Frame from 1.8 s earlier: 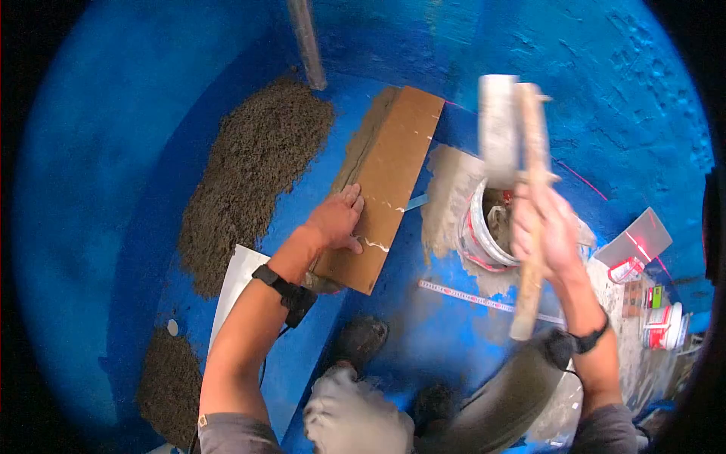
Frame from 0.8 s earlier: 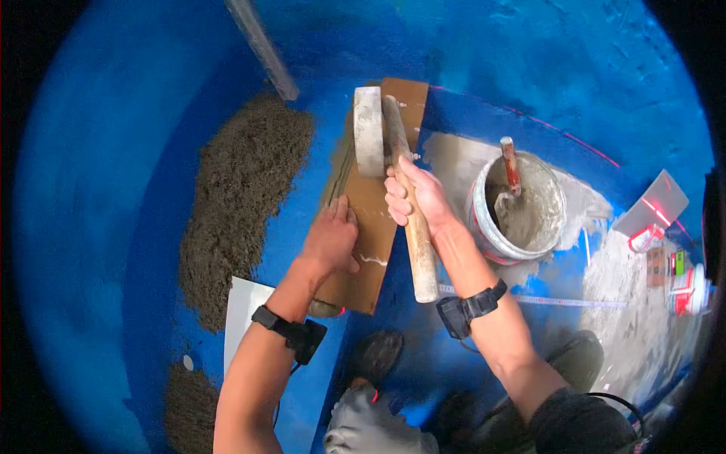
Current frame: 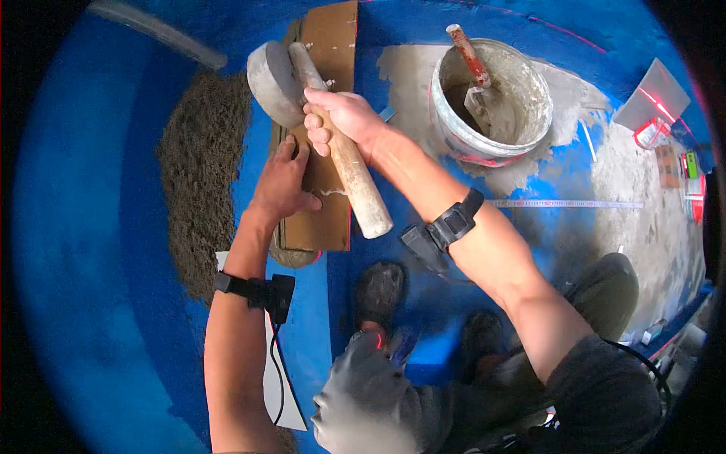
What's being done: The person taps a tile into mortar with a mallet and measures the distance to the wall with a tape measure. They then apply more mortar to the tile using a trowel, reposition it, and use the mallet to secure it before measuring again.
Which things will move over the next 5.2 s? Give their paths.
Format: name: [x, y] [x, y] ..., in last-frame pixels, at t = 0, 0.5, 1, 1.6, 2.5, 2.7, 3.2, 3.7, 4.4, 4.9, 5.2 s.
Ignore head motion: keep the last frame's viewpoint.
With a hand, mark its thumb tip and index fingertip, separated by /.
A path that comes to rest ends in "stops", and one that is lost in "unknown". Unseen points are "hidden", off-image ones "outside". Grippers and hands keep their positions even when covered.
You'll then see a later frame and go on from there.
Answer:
long brown tile: [324, 165] [321, 172] [319, 174] [318, 122] [324, 129] [320, 133] [315, 152] [323, 213] [324, 220] [320, 228] [321, 228]
round-headed mallet with wooden handle: [315, 113] [314, 112] [308, 110] [541, 218] [513, 275] stops
white measuring tape strip: [533, 203] [533, 203] [533, 203] [533, 203] [533, 203] [529, 211] [479, 258] [445, 283] [385, 264] stops
left hand: [310, 205]/[303, 145] [312, 208]/[304, 144] [312, 210]/[304, 146] [310, 204]/[297, 143] [306, 215]/[289, 172] [295, 211]/[281, 165] [288, 218]/[276, 171] [288, 223]/[277, 224] [291, 231]/[280, 233] [293, 237]/[278, 241] [293, 238]/[279, 243]
right hand: [308, 88]/[309, 110] [312, 100]/[311, 120] [303, 95]/[307, 116] [574, 255]/[566, 226] [490, 223]/[493, 209] [481, 209]/[486, 198] [437, 231]/[447, 233] [419, 242]/[425, 237] [413, 245]/[421, 245] stops

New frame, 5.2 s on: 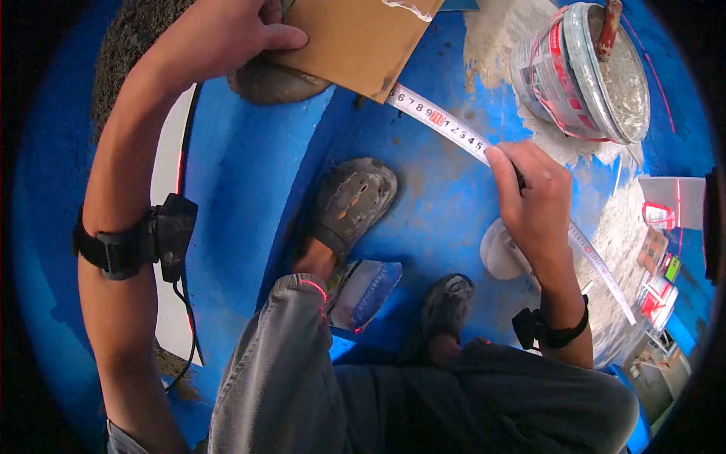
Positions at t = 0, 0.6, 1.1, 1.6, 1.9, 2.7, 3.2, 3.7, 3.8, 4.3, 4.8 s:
long brown tile: [354, 43] [356, 40] [351, 46] [358, 58] [358, 61] [365, 31] outside outside outside outside outside
white measuring tape strip: [480, 150] [483, 145] [481, 146] [472, 153] [471, 156] [498, 131] hidden hidden hidden hidden hidden
left hand: [291, 39]/[257, 41] [295, 34]/[265, 40] [297, 37]/[265, 42] [293, 37]/[261, 38] [295, 35]/[267, 39] [297, 41]/[267, 36] [289, 34]/outside [294, 24]/outside [298, 22]/outside [292, 29]/outside [291, 26]/outside

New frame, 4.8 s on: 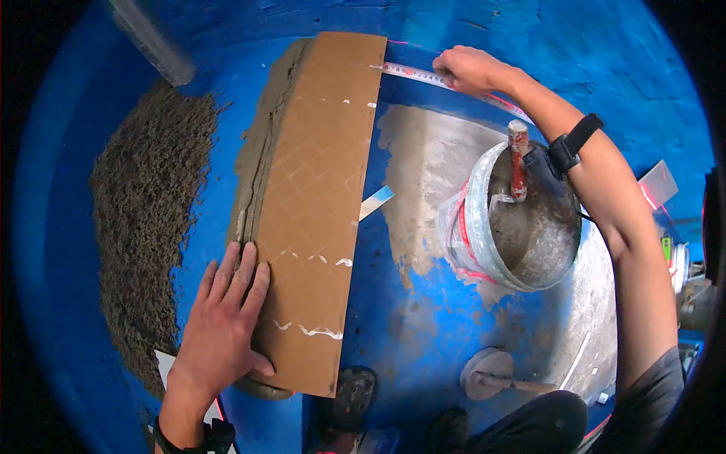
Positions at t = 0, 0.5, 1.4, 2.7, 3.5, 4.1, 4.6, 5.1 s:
long brown tile: [315, 204] [314, 200] [313, 199] [318, 182] [319, 173] [313, 171] [310, 177] [309, 178]
white measuring tape strip: [497, 102] [494, 107] [486, 131] [486, 131] [477, 89] [482, 62] [458, 66] [457, 68]
left hand: [260, 373]/[263, 266] [261, 375]/[262, 267] [261, 373]/[261, 268] [262, 355]/[255, 266] [270, 358]/[264, 267] [268, 354]/[260, 266] [267, 343]/[261, 264] [266, 327]/[260, 264]
right hand: [452, 80]/[448, 78] [477, 101]/[474, 99] [386, 62]/[372, 72] [513, 122]/[515, 121] [491, 126]/[489, 118] [491, 100]/[493, 102] [478, 96]/[478, 98] [474, 95]/[476, 99]

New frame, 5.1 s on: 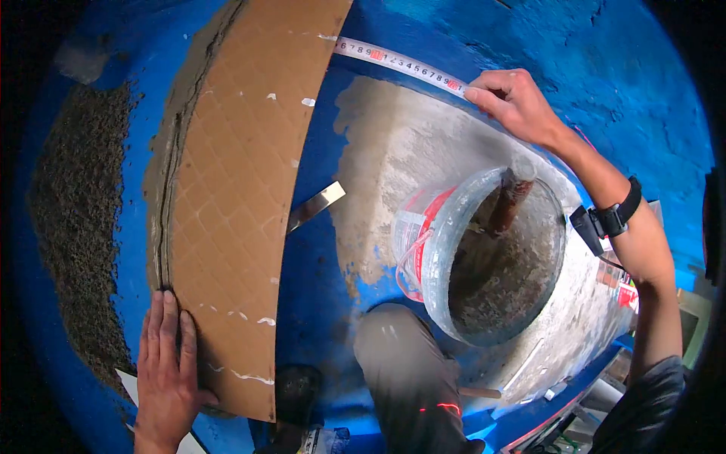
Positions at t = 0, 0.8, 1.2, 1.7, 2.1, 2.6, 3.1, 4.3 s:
white measuring tape strip: [461, 89] [516, 78] [520, 68] [499, 74] [464, 79] [461, 82] [453, 77] [463, 88]
left hand: [201, 372]/[182, 315] [207, 387]/[183, 317] [206, 396]/[184, 315] [210, 391]/[185, 316] [210, 394]/[185, 315] [205, 380]/[184, 314] [200, 389]/[186, 312] [208, 397]/[185, 318]
right hand: [470, 94]/[471, 96] [509, 103]/[510, 102] [514, 95]/[515, 95] [495, 95]/[496, 93] [472, 88]/[475, 89] stops

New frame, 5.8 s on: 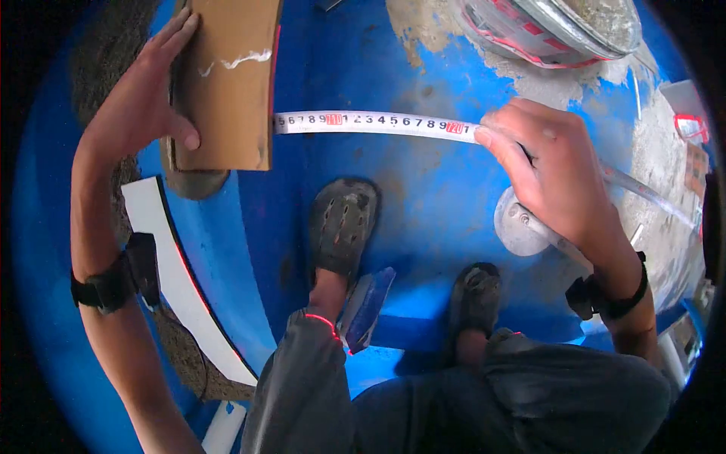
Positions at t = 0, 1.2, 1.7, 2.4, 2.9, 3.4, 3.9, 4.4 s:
long brown tile: [227, 79] [226, 105] [227, 44] outside outside outside outside outside
white measuring tape strip: [471, 133] [458, 141] [518, 125] [537, 127] [531, 124] [558, 38] [546, 46] [557, 59]
left hand: [185, 133]/[197, 12] [189, 139]/[187, 21] [188, 136]/[188, 14] [184, 150]/[183, 18] [183, 151]/[184, 17] outside outside outside
right hand: [485, 137]/[502, 141] [475, 139]/[479, 139] [541, 132]/[543, 134] [544, 139]/[558, 145] [537, 134]/[550, 140] [569, 50]/[580, 62] [559, 55]/[566, 60] [567, 66]/[577, 78]

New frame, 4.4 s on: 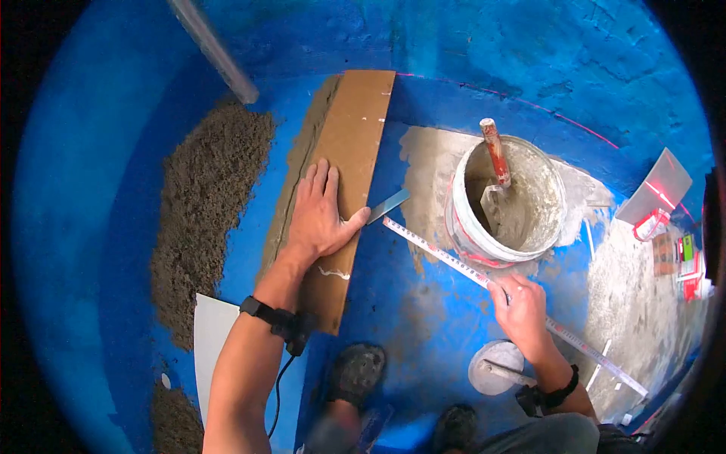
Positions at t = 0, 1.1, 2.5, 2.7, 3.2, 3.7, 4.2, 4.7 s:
long brown tile: [343, 191] [346, 187] [323, 171] [329, 164] [291, 184] [276, 177] [279, 184] [280, 182]
white measuring tape strip: [487, 283] [484, 302] [519, 303] stops
red-handled trowel: [501, 177] [501, 177] [501, 177] [501, 177] [501, 177] [497, 184] [558, 192] [570, 265]
left hand: [364, 212]/[330, 167] [369, 210]/[327, 168] [327, 187]/[319, 167] [332, 186]/[322, 175] [287, 183]/[282, 173] [239, 241]/[238, 205] [235, 256]/[229, 218] [236, 254]/[232, 218]
right hand: [492, 284]/[499, 287] [489, 303]/[494, 308] [480, 289]/[485, 285] [479, 272]/[486, 270] [501, 245]/[507, 244] [500, 177]/[495, 163] [605, 201]/[607, 193] [606, 315]/[606, 295]

